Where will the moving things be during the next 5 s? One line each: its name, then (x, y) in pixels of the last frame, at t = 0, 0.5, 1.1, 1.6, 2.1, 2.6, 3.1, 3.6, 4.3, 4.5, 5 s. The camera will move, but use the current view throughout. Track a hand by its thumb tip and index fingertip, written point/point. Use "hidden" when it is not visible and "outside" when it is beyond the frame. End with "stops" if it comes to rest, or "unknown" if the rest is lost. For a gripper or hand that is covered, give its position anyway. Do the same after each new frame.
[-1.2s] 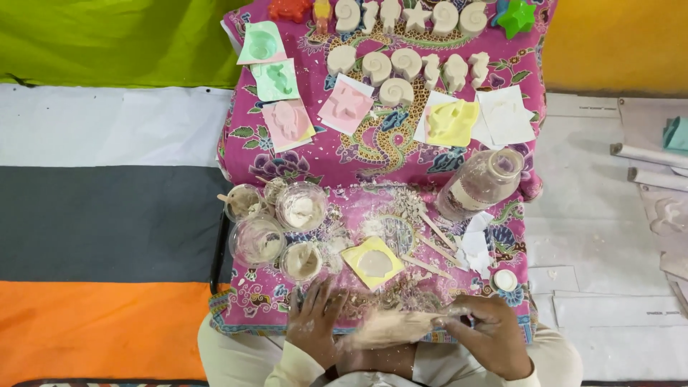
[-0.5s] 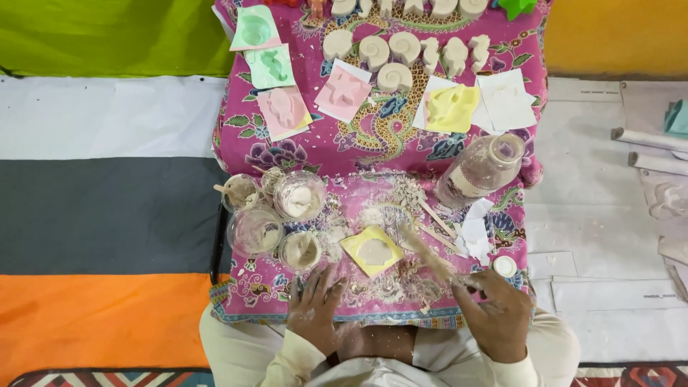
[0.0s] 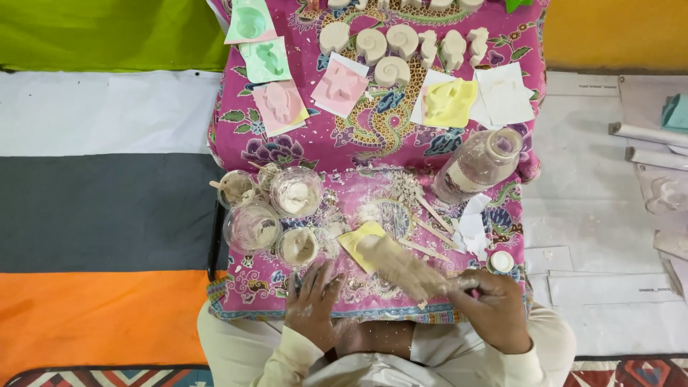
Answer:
wooden popsicle-stick fan: (406, 269) (400, 293) (403, 309) (442, 241) (402, 317) (438, 243) (395, 320) (405, 274) (413, 274) (415, 270) (405, 309)
right hand: (450, 292)/(450, 292) (449, 294)/(449, 292) (448, 296)/(455, 294) (456, 282)/(463, 273) (448, 302)/(452, 298) (452, 280)/(458, 274) (443, 304)/(445, 293) (450, 284)/(454, 276) (453, 298)/(452, 292) (456, 293)/(458, 295) (454, 304)/(457, 296)

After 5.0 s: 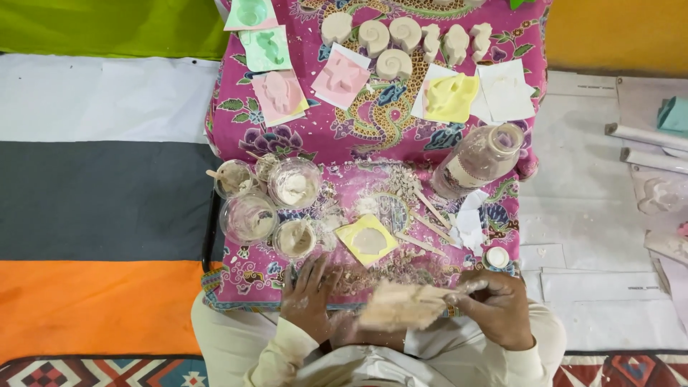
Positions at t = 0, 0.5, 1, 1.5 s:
wooden popsicle-stick fan: (403, 305) (411, 248) (446, 233) (442, 238)
left hand: (353, 308)/(340, 267) (350, 309)/(336, 271) (359, 318)/(339, 269) (346, 257)/(349, 257)
right hand: (452, 301)/(455, 293) (448, 270)/(453, 262) (486, 251)/(486, 256) (429, 262)/(425, 271)

